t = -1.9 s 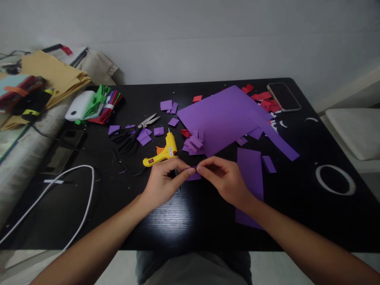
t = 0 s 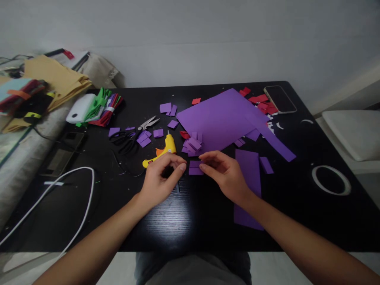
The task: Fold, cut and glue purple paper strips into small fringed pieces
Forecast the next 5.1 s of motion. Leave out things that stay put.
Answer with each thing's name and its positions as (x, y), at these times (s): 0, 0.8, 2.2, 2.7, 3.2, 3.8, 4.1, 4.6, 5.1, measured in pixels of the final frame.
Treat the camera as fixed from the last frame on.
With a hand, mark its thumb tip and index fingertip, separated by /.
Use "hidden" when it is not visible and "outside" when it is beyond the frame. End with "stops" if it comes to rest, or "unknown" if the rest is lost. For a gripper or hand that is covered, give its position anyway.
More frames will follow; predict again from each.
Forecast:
small folded purple paper piece: (195, 168) (192, 169) (204, 150) (203, 151) (203, 150) (206, 148) (206, 149) stops
yellow hot glue gun: (166, 149) (166, 149) (176, 161) (176, 160) (175, 159) (176, 161) (177, 162) (170, 155) (169, 153)
left hand: (185, 164)/(185, 166) (188, 169)/(187, 161) (177, 166)/(177, 167) (177, 165)/(173, 169) (176, 163)/(171, 169) (177, 166)/(173, 171) (177, 166)/(172, 172) (171, 158)/(168, 154) (163, 161)/(161, 150)
right hand: (198, 166)/(199, 160) (190, 180)/(195, 171) (204, 154)/(207, 151) (203, 156)/(206, 152) (203, 156)/(206, 152) (206, 152)/(209, 149) (206, 152)/(209, 149) (207, 151)/(211, 148) (203, 157)/(213, 151)

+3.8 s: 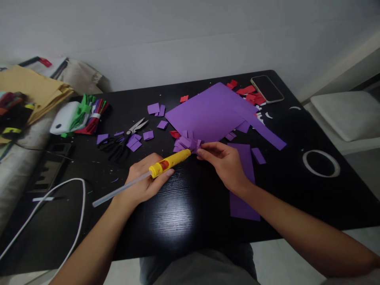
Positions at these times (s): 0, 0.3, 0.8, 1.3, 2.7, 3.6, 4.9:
small folded purple paper piece: (196, 146) (196, 147) (198, 146) (198, 148) (185, 167) (185, 168) (185, 171)
yellow hot glue gun: (166, 163) (167, 163) (161, 157) (161, 154) (154, 156) stops
left hand: (168, 168)/(166, 173) (169, 168)/(164, 174) (163, 160)/(160, 156) (156, 164)/(153, 153) (181, 171)/(178, 175) (184, 171)/(176, 180) (185, 174)/(174, 183)
right hand: (196, 150)/(200, 147) (196, 150)/(200, 147) (197, 149)/(201, 146) (194, 156)/(204, 148) (185, 172)/(190, 158) (181, 173)/(189, 179) (183, 174)/(191, 182)

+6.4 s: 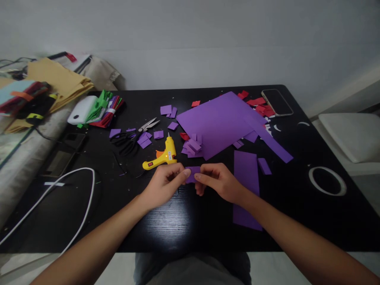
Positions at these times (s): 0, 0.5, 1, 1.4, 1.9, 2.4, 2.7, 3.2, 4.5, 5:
small folded purple paper piece: (193, 174) (192, 173) (192, 173) (192, 170) (192, 174) (193, 170) (192, 171) (190, 173) (134, 133) (135, 134)
left hand: (190, 171)/(181, 184) (191, 174)/(179, 184) (190, 175)/(178, 184) (189, 172)/(187, 175) (182, 169)/(189, 171) (190, 172)/(188, 173) (191, 174)/(189, 176) (189, 173)/(187, 178) (133, 138)/(136, 133) (127, 167)/(111, 182)
right hand: (192, 175)/(197, 185) (192, 175)/(198, 185) (191, 177)/(198, 184) (192, 173)/(193, 176) (194, 173)/(193, 164) (192, 174)/(193, 169) (193, 174)/(194, 176) (191, 174)/(192, 178) (231, 170)/(228, 170) (242, 171)/(239, 155)

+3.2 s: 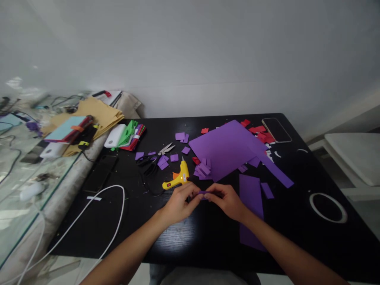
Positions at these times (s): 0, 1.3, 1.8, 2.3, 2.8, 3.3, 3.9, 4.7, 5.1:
small folded purple paper piece: (203, 195) (161, 162) stops
wide purple paper strip: (252, 208) (252, 208) (252, 208) (253, 216) (208, 174) (198, 166) (194, 172) (182, 186) (188, 184)
left hand: (202, 194)/(200, 198) (159, 165)/(161, 160) (155, 188)/(143, 200) (155, 201)/(142, 213) (179, 148)/(181, 154) (179, 142)/(186, 149) (200, 171)/(194, 147) (189, 144)/(203, 148) (202, 156)/(212, 163)
right hand: (203, 195)/(204, 198) (237, 194)/(235, 193) (248, 193)/(245, 177) (244, 195)/(238, 177) (210, 174)/(214, 130) (202, 146)/(204, 140) (197, 154)/(203, 150) (192, 164)/(197, 145) (194, 159)/(195, 151)

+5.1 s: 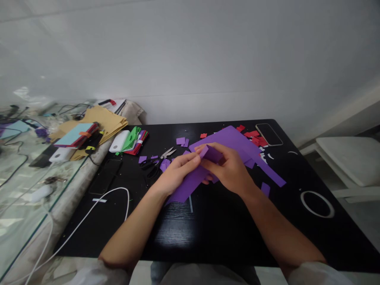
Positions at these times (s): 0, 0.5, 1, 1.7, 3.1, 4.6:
wide purple paper strip: (191, 179) (189, 177) (190, 182) (188, 185) stops
left hand: (202, 156)/(211, 163) (209, 164)/(202, 164) (203, 158)/(199, 159) (201, 158)/(197, 160) (203, 166)/(198, 169) (198, 158)/(194, 170)
right hand: (195, 158)/(196, 152) (204, 154)/(206, 148) (202, 158)/(202, 152) (200, 160)/(202, 155) (201, 168)/(199, 165) (200, 164)/(201, 167)

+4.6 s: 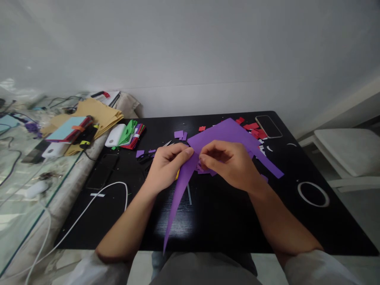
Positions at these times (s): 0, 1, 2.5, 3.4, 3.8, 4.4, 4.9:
wide purple paper strip: (183, 179) (189, 176) (213, 178) (211, 179) (214, 181) stops
left hand: (196, 150)/(192, 163) (200, 153)/(196, 159) (199, 159)/(192, 163) (199, 157)/(195, 162) (196, 158)/(193, 150) (195, 159)/(198, 153) (196, 159)/(197, 154)
right hand: (198, 156)/(199, 160) (202, 154)/(205, 156) (195, 152)/(196, 149) stops

